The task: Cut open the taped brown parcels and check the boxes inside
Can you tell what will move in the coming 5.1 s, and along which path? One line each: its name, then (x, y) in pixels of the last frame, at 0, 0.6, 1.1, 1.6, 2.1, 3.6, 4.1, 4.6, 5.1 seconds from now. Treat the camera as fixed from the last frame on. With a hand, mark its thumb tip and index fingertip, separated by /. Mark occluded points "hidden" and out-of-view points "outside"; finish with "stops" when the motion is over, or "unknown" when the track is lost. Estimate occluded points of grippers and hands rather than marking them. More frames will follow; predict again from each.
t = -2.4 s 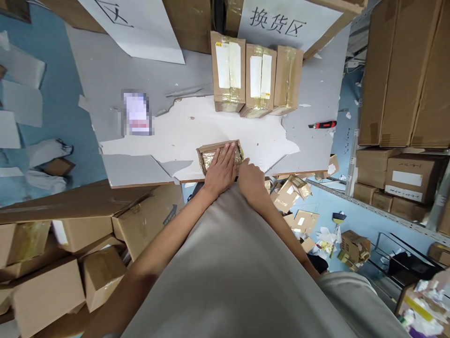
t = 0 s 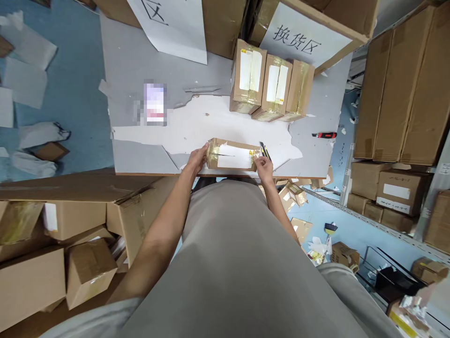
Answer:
taped brown parcel with white labels: (233, 156) (254, 154) (267, 150) (262, 141) (261, 162) stops
flat pink box with colorful picture: hidden hidden hidden hidden hidden (261, 131) (246, 123) (235, 138) (234, 151)
left hand: (212, 141)/(209, 148) (220, 154)/(213, 156) (221, 163)/(207, 140) unknown
right hand: (253, 153)/(257, 160) (251, 152)/(253, 164) (246, 148)/(252, 143) (259, 129)/(258, 129) (250, 154)/(254, 136) (272, 137)/(277, 117) (258, 155)/(246, 139) (271, 142)/(261, 153) (267, 150)/(260, 132)

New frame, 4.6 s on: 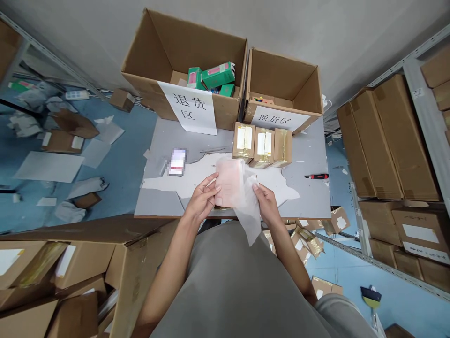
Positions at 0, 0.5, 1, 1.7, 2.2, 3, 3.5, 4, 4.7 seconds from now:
translucent white wrapping sheet: (246, 199) (242, 216) (221, 190) (256, 197) (261, 197) (238, 198) (246, 190) (252, 195) (238, 205)
flat pink box with colorful picture: (229, 183) (229, 192) (253, 172) (247, 178) (239, 185) (201, 181) (220, 175) (228, 173) (232, 173)
left hand: (222, 187)/(219, 174) (225, 189)/(227, 180) (218, 188)/(214, 173) (230, 179)/(233, 183) (235, 180)/(239, 183) (192, 177)/(196, 176) (214, 176)/(216, 172) (220, 173)/(222, 171) (227, 176)/(229, 176)
right hand: (253, 184)/(249, 194) (251, 191)/(244, 178) (259, 177)/(260, 185) (254, 182)/(253, 179) (258, 190)/(253, 185) (241, 190)/(234, 192) (252, 182)/(248, 176) (233, 195)/(230, 194) (254, 186)/(246, 181)

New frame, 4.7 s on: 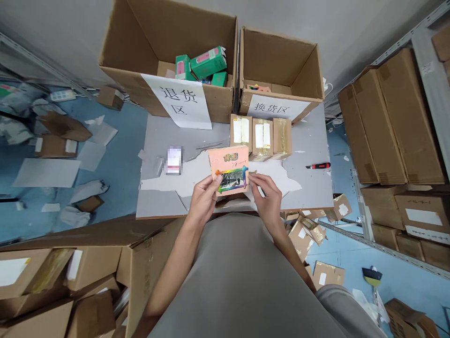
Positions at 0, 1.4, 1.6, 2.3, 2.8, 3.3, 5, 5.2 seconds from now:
flat pink box with colorful picture: (229, 171) (240, 180) (239, 178) (234, 188) (235, 179) (232, 181) (248, 172) (263, 128)
left hand: (223, 175)/(227, 174) (243, 194)/(238, 187) (247, 196)/(241, 187) (222, 186)/(221, 187) (221, 185)/(217, 185) (219, 178)/(220, 184) (238, 179)/(235, 166) (253, 141)/(248, 124)
right hand: (253, 182)/(245, 178) (240, 190)/(239, 179) (244, 185)/(240, 181) (246, 184)/(242, 185) (248, 183)/(251, 182) (244, 182)/(242, 185) (257, 173)/(254, 165) (274, 139)/(272, 129)

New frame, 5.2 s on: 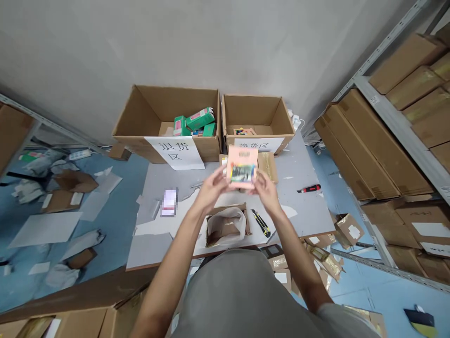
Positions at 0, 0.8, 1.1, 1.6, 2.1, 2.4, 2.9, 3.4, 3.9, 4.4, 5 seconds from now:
taped brown parcel with white labels: (227, 225) (228, 226) (227, 217) (226, 210) (228, 215) (229, 214) (233, 228) (283, 268) (343, 294) (358, 302) hidden
translucent white wrapping sheet: (227, 228) (229, 226) (224, 192) (227, 191) (228, 194) (228, 193) (263, 211) (301, 231) (339, 250) stops
left hand: (233, 180)/(229, 165) (215, 244)/(212, 231) (214, 229)/(213, 225) (217, 227)/(211, 225) (218, 229)/(214, 227) (216, 229)/(207, 225) (220, 235)/(217, 233) (262, 269)/(261, 258) unknown

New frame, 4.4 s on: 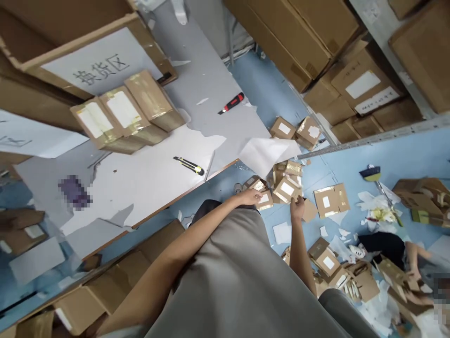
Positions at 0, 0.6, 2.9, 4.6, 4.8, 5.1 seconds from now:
taped brown parcel with white labels: (98, 125) (98, 125) hidden (164, 188) (163, 188) (151, 180)
left hand: (262, 201)/(263, 200) (155, 194)/(163, 195) unknown

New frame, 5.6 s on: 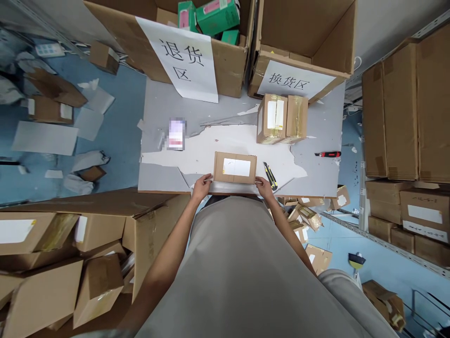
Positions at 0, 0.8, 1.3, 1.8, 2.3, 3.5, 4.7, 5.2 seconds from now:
taped brown parcel with white labels: (235, 169) (236, 169) (255, 172) (235, 169) (215, 168) (239, 167) stops
taped brown parcel with white labels: (272, 118) (272, 118) (272, 118) (272, 118) (272, 118) (272, 118) (273, 117) (255, 111)
plain taped brown parcel: (297, 118) (297, 118) (297, 118) (297, 118) (297, 118) (297, 118) (298, 117) (284, 110)
left hand: (212, 179)/(214, 175) (215, 167)/(216, 166) (260, 190)/(264, 178) (217, 168)/(216, 170) (190, 169)/(191, 170) (219, 181)/(218, 178) (269, 135)/(264, 126) (252, 127)/(247, 120)
right hand: (253, 177)/(251, 178) (254, 166)/(254, 172) (276, 166)/(272, 172) (253, 171)/(253, 169) (207, 188)/(200, 173) (255, 185)/(259, 184) (291, 133)/(294, 133) (275, 127)/(279, 126)

